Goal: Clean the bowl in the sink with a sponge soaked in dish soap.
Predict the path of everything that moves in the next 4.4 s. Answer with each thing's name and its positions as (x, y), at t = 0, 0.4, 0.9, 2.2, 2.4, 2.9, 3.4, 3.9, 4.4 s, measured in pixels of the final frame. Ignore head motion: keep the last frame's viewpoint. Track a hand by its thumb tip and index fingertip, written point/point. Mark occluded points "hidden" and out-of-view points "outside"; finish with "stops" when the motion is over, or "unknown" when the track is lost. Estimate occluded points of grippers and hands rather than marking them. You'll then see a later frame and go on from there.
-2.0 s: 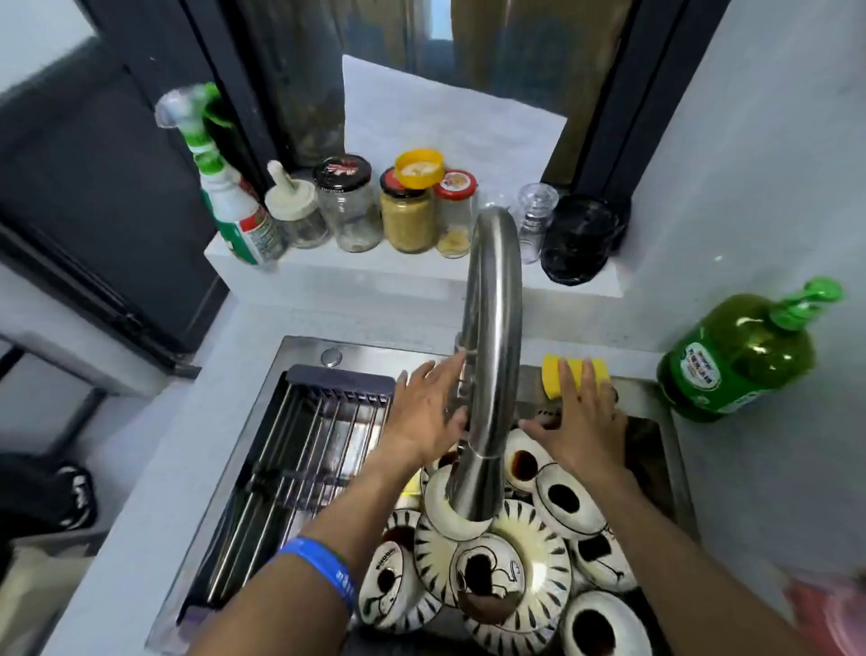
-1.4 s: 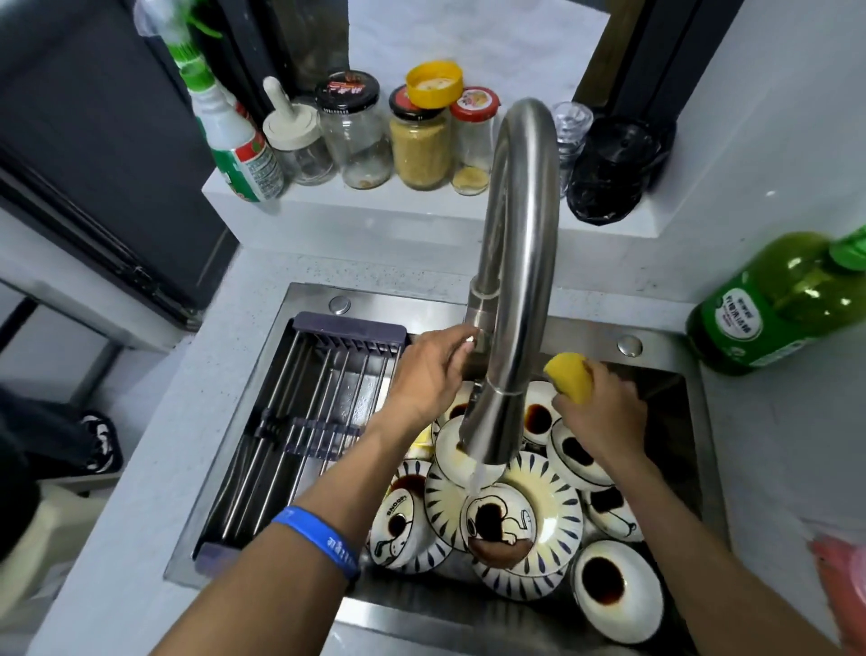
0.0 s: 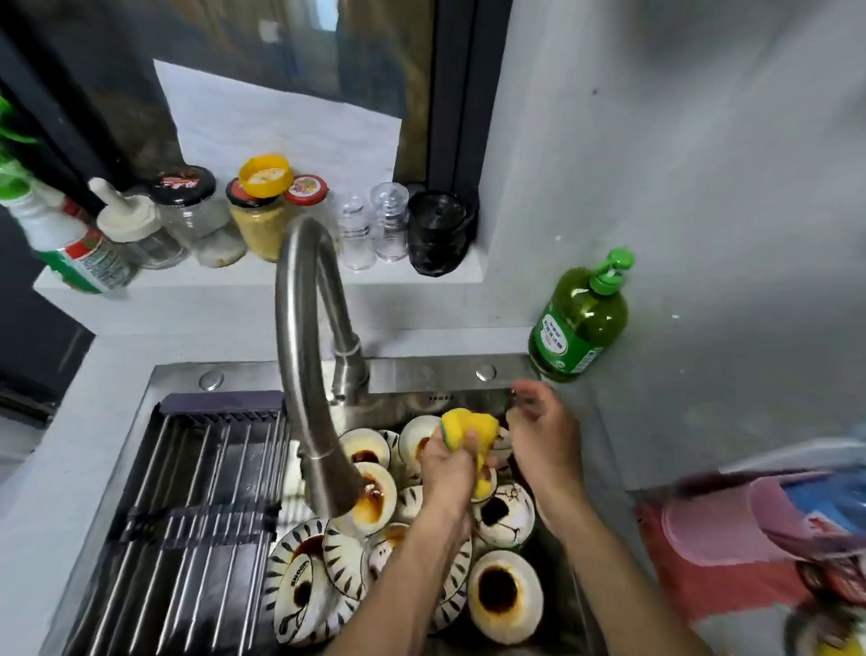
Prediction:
yellow sponge with green scouring side: (470, 436) (587, 299) (579, 300) (400, 552) (383, 585) (306, 580) (280, 597) (278, 558) (298, 621)
white bowl with dark stripes outside: (365, 498) (365, 498) (365, 498) (364, 494) (351, 534) (300, 530) (286, 532) (289, 503) (313, 539)
left hand: (477, 428)/(478, 424) (582, 283)/(584, 278) (544, 287)/(544, 292) (350, 521)/(345, 501) (331, 559)/(325, 521) (280, 561)/(276, 504) (257, 530)/(251, 509) (260, 500)/(256, 476) (296, 524)/(306, 513)
right hand: (512, 407)/(508, 382) (622, 230)/(603, 247) (614, 243)/(606, 255) (404, 560)/(405, 541) (392, 617)/(385, 565) (308, 599)/(288, 562) (284, 612)/(256, 587) (287, 570)/(262, 517) (299, 619)/(267, 586)

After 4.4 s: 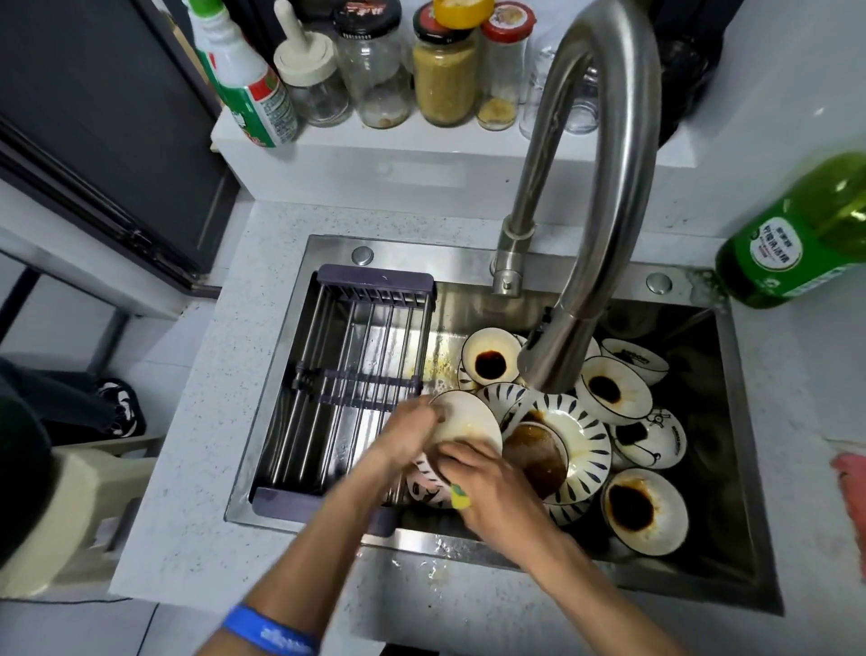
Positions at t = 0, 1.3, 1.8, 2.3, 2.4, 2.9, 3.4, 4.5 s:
yellow sponge with green scouring side: (460, 496) (467, 510) (460, 501) (462, 505) (461, 485) (479, 493) (505, 440) hidden
white bowl with dark stripes outside: (463, 427) (455, 437) (453, 431) (465, 433) (473, 417) (480, 426) (441, 441) (441, 433)
left hand: (454, 409)/(456, 402) (445, 413)/(446, 391) (438, 410)/(441, 394) (448, 419)/(450, 401) (446, 413)/(448, 391) (454, 403)/(466, 403) (428, 417)/(440, 411) (458, 483)/(466, 475)
right hand: (454, 495)/(427, 459) (472, 496)/(431, 468) (467, 490)/(422, 466) (478, 498)/(433, 470) (479, 494)/(441, 461) (479, 491)/(452, 469) (488, 419)/(472, 416) (458, 407)/(466, 387)

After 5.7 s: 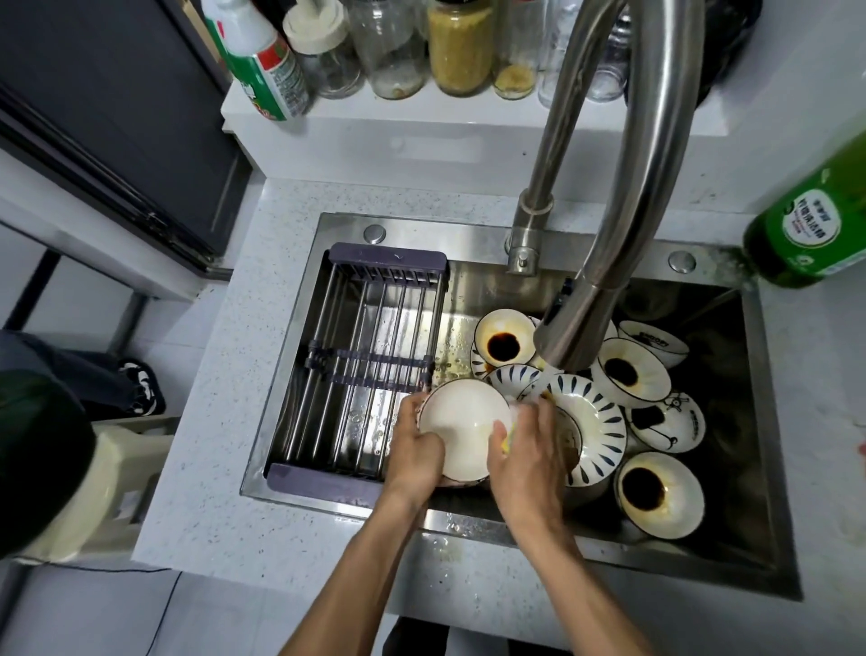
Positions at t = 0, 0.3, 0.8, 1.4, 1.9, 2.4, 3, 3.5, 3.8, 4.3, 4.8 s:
yellow sponge with green scouring side: (506, 444) (527, 431) (484, 446) (502, 457) (551, 463) (582, 473) (578, 478) (562, 477) (544, 473) (478, 404) (475, 449)
white bowl with dark stripes outside: (464, 429) (465, 427) (473, 428) (393, 381) (372, 371) stops
white and brown Snoopy bowl: (564, 440) (564, 440) (564, 440) (564, 440) (564, 440) (540, 428) (544, 428) (536, 419) (513, 405) (480, 393) (492, 404)
left hand: (427, 447)/(434, 394) (439, 453)/(442, 403) (458, 416)/(459, 403) (378, 419)/(363, 392) (483, 443)/(479, 425) (524, 458)/(518, 444) (518, 436)/(501, 411) (497, 433)/(506, 381) (486, 438)/(478, 381) (455, 398)/(460, 380) (462, 392)/(478, 389)
right hand: (499, 428)/(512, 418) (501, 420)/(510, 416) (483, 454)/(468, 430) (498, 460)/(493, 428) (543, 465)/(542, 440) (575, 474)/(572, 452) (570, 482)/(570, 460) (556, 479)/(556, 458) (534, 482)/(539, 465) (479, 436)/(456, 415) (467, 465)/(455, 411)

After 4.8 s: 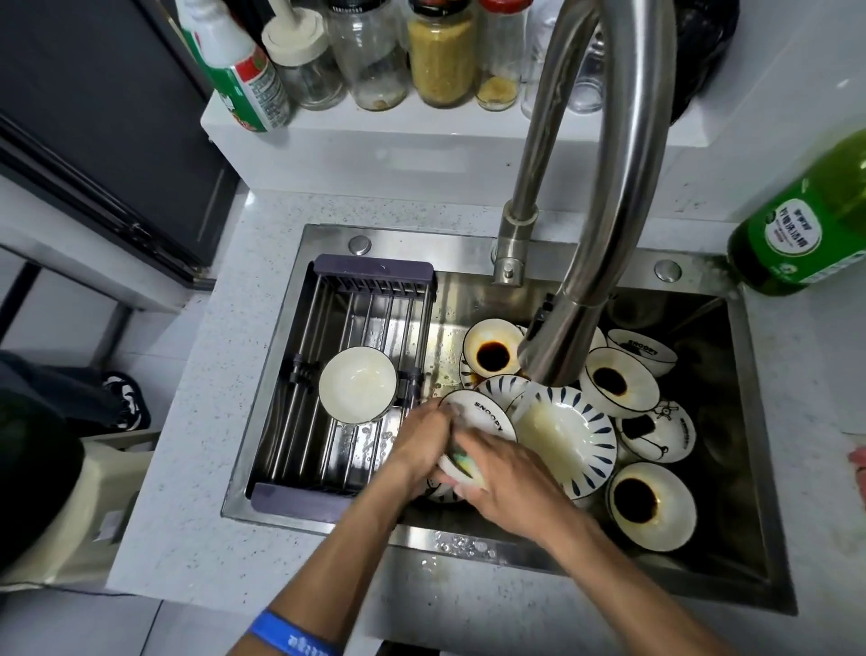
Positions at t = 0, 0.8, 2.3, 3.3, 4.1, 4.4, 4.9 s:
yellow sponge with green scouring side: (463, 465) (461, 491) (457, 496) (449, 405) (456, 467) (433, 423) (610, 451)
white and brown Snoopy bowl: (478, 422) (468, 411) (467, 420) (427, 437) (424, 415) (374, 332) (388, 323)
left hand: (450, 407)/(466, 403) (438, 404)/(451, 377) (436, 395)/(459, 404) (466, 475)/(460, 441) (383, 395)/(401, 397) (353, 364)/(354, 341) (398, 377)/(394, 366)
right hand: (455, 482)/(442, 427) (458, 475)/(434, 452) (465, 476)/(434, 469) (427, 408)/(445, 398) (443, 402)/(448, 402) (425, 432)/(436, 406) (610, 437)/(610, 436)

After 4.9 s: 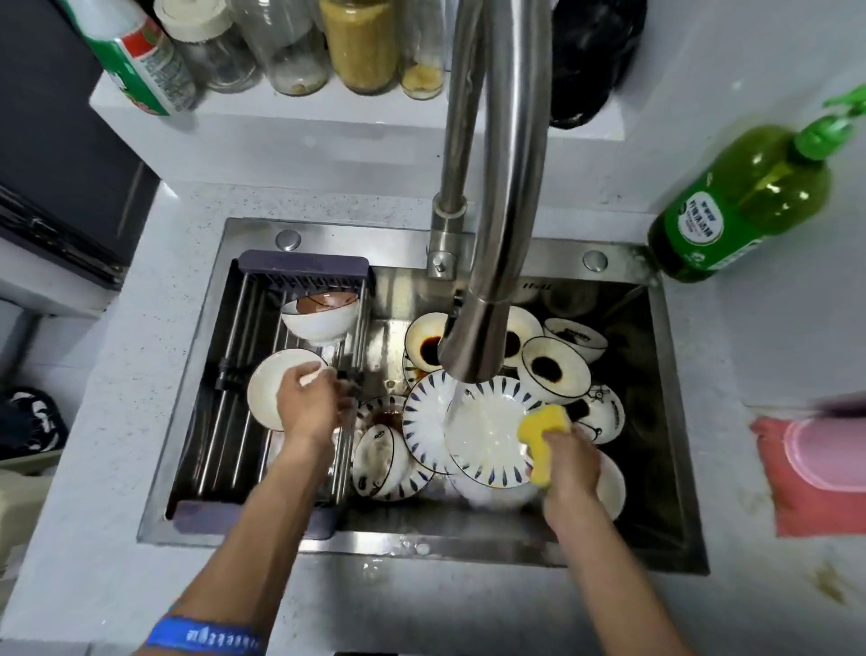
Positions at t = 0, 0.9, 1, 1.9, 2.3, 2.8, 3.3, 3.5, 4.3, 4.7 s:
yellow sponge with green scouring side: (543, 438) (488, 495) (452, 511) (391, 455) (384, 439) (374, 418) (402, 495) (404, 497) (397, 463) (394, 444)
white bowl with thin dark rim: (555, 369) (461, 437) (428, 443) (386, 419) (377, 403) (365, 403) (384, 414) (386, 419) (372, 407) (351, 417)
left hand: (330, 379)/(325, 366) (446, 448)/(434, 433) (421, 467)/(402, 430) (359, 425)/(365, 397) (343, 397)/(355, 377) (343, 397)/(354, 381) (363, 400)/(375, 378) (367, 411)/(382, 386) (342, 409)/(362, 382) (307, 394)/(362, 395)
right hand: (542, 424)/(542, 423) (476, 457)/(477, 460) (444, 469)/(445, 480) (390, 454)/(377, 455) (367, 461)/(353, 455) (384, 482)/(345, 454) (402, 477)/(361, 452) (401, 479)/(360, 462) (387, 473)/(356, 463) (345, 463)/(356, 435)

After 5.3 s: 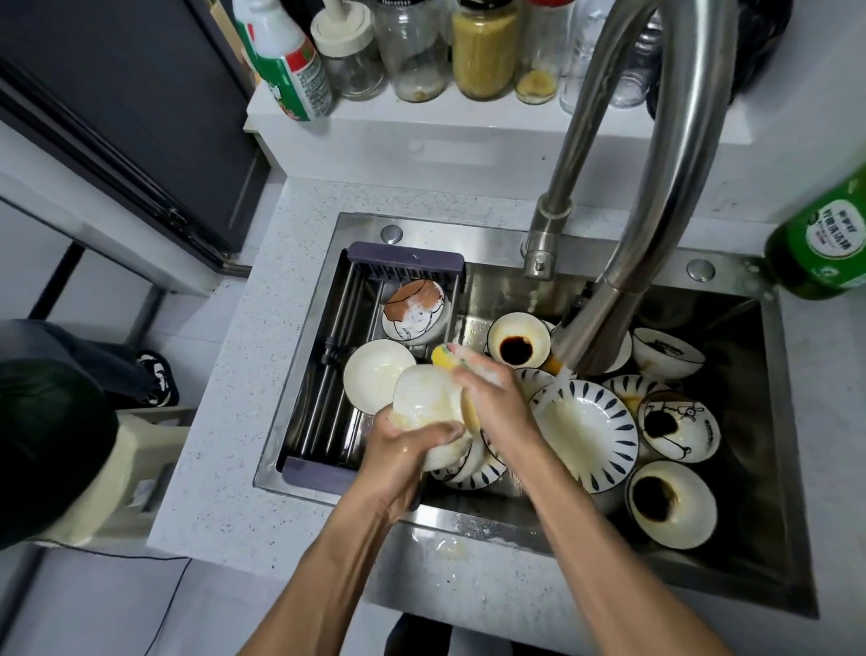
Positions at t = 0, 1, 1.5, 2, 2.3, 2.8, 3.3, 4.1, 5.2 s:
yellow sponge with green scouring side: (452, 368) (455, 444) (497, 466) (563, 460) (608, 455) (676, 449) (569, 486) (493, 453) (504, 473)
white bowl with thin dark rim: (430, 413) (430, 399) (381, 374) stops
white bowl with thin dark rim: (671, 505) (671, 505) (671, 505) (671, 505) (670, 502) (614, 456) (533, 397) (496, 401) (500, 414)
left hand: (457, 433)/(452, 399) (382, 407)/(381, 364) (387, 424)/(369, 417) (625, 500)/(627, 504) (647, 514)/(639, 509) (574, 457)/(582, 442) (497, 427)/(503, 372) (468, 398)/(467, 375) (482, 393)/(484, 377)
right hand: (447, 376)/(437, 345) (435, 398)/(444, 386) (496, 449)/(505, 441) (699, 494)/(707, 461) (709, 477)/(704, 454) (658, 449)/(662, 435) (580, 472)/(571, 473) (486, 451)/(477, 425) (488, 461)/(473, 447)

